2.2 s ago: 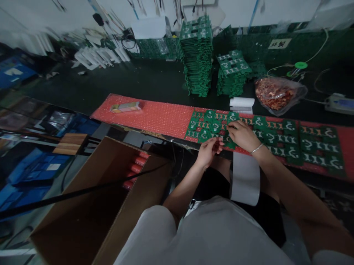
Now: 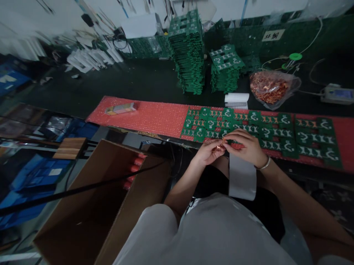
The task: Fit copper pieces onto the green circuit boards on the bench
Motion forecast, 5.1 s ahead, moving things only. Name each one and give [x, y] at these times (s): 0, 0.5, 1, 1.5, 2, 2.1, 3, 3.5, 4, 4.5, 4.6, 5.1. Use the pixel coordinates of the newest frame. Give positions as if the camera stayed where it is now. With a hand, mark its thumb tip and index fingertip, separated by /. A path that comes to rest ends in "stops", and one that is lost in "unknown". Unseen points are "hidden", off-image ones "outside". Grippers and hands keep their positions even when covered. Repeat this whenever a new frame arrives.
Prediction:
handful of small copper pieces: [218, 148] [217, 148] [216, 148] [221, 150] [226, 151] [228, 151] [227, 149] [230, 147] [237, 150] stops
left hand: [224, 142]/[224, 143] [223, 141]/[223, 143] [222, 140]/[222, 143] [230, 142]/[229, 147] [234, 146]/[236, 143] [233, 146]/[235, 142] [231, 139]/[235, 141] [231, 137]/[237, 139] [244, 143]/[241, 145] [244, 143]/[247, 145] [244, 143]/[246, 145] [241, 140]/[245, 144]
right hand: [225, 145]/[223, 141] [228, 126]/[227, 125] [230, 128]/[226, 128] [230, 147]/[226, 143] [245, 135]/[243, 133] [247, 131]/[245, 129] [250, 131]/[243, 131] [236, 146]/[233, 145] [243, 148]/[241, 143] [252, 130]/[249, 129] stops

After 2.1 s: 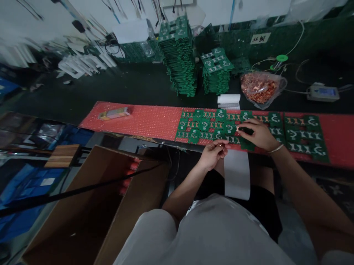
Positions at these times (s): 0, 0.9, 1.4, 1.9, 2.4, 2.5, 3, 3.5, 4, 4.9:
handful of small copper pieces: [221, 152] [220, 149] [223, 148] [229, 151] [230, 154] [229, 153] [228, 152] [223, 149] [227, 150] [233, 152]
left hand: [226, 147]/[228, 143] [223, 140]/[227, 141] [224, 137]/[229, 139] [236, 144]/[234, 145] [235, 143]/[239, 145] [235, 143]/[238, 145] [233, 140]/[237, 144] [222, 136]/[232, 138] [225, 136]/[234, 139] [239, 142]/[242, 146]
right hand: [239, 131]/[237, 129] [242, 131]/[236, 131] [229, 147]/[226, 146] [235, 148]/[233, 143] [244, 130]/[242, 129] [244, 129]/[241, 129] [244, 129]/[241, 130] [244, 138]/[237, 135] [232, 148]/[225, 145] [247, 139]/[245, 137]

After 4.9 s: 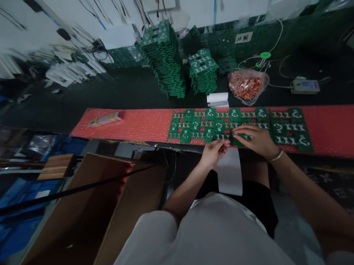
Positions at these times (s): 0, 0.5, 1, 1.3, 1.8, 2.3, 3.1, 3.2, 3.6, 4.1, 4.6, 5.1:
handful of small copper pieces: [222, 149] [221, 149] [219, 146] [219, 146] [227, 152] [229, 150] [228, 149] [228, 148] [230, 147] [235, 153] [239, 155] [239, 153]
left hand: [226, 139]/[230, 143] [225, 140]/[230, 143] [214, 133]/[224, 135] [217, 133]/[227, 135] [237, 144]/[237, 144] [237, 142]/[243, 144] [233, 140]/[240, 143] [232, 139]/[240, 142] [225, 134]/[237, 136] [243, 142]/[243, 144] [248, 146]/[253, 148] [247, 144]/[253, 147]
right hand: [235, 136]/[232, 135] [238, 127]/[234, 128] [230, 142]/[227, 138] [226, 151]/[224, 148] [239, 153]/[230, 151] [257, 127]/[252, 127] [256, 128]/[250, 130] [256, 128]/[250, 130] [240, 145]/[236, 139] [244, 148]/[240, 146] [262, 133]/[259, 131] [262, 127]/[257, 127]

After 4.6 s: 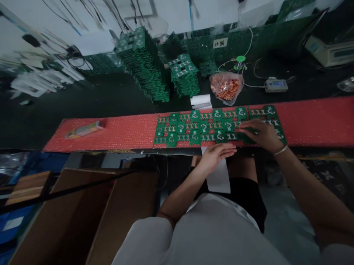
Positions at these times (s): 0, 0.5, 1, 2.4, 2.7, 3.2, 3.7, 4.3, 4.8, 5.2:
left hand: [228, 145]/[233, 146] [227, 143]/[234, 145] [217, 136]/[227, 137] [224, 141]/[237, 143] [225, 141]/[238, 143] [221, 139]/[234, 140] [222, 135]/[232, 138] [242, 147]/[241, 149] [242, 143]/[247, 149] [243, 143]/[249, 148]
right hand: [241, 132]/[239, 129] [242, 125]/[238, 126] [241, 131]/[236, 128] [247, 124]/[244, 125] [246, 124]/[243, 126] [248, 128]/[243, 128] [229, 148]/[227, 149] [241, 151]/[237, 148] [267, 124]/[265, 123] [266, 123]/[262, 123]

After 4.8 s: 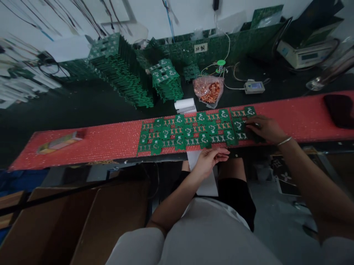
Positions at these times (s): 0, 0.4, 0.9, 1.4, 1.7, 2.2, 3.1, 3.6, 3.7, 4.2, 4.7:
left hand: [222, 147]/[228, 152] [224, 147]/[229, 151] [212, 140]/[223, 141] [219, 146]/[227, 148] [219, 145]/[232, 150] [218, 145]/[231, 148] [216, 140]/[226, 143] [236, 155]/[234, 159] [235, 153]/[235, 158] [238, 152]/[234, 154] [240, 154]/[237, 156]
right hand: [248, 125]/[246, 124] [246, 124]/[244, 125] [227, 149]/[225, 143] [230, 158]/[222, 157] [250, 129]/[247, 128] [253, 125]/[249, 125] [222, 156]/[220, 156] [235, 156]/[231, 156] [235, 155]/[231, 153] [236, 150]/[233, 149] [239, 159]/[232, 157]

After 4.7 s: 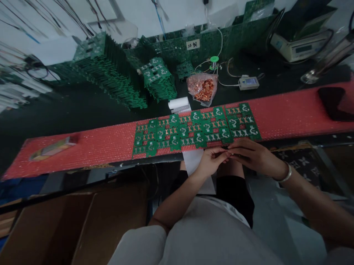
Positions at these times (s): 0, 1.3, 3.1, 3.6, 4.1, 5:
handful of small copper pieces: hidden [205, 86] [202, 93] [209, 154] [196, 169] [199, 167]
left hand: [233, 154]/[231, 155] [216, 87]/[216, 85] [203, 83]/[209, 87] [211, 143]/[211, 151] [198, 158]/[200, 163] [211, 165]/[208, 168]
right hand: [233, 158]/[226, 157] [258, 118]/[256, 117] [265, 116]/[260, 116] [212, 156]/[210, 147] [206, 160]/[202, 158] [213, 173]/[208, 169]

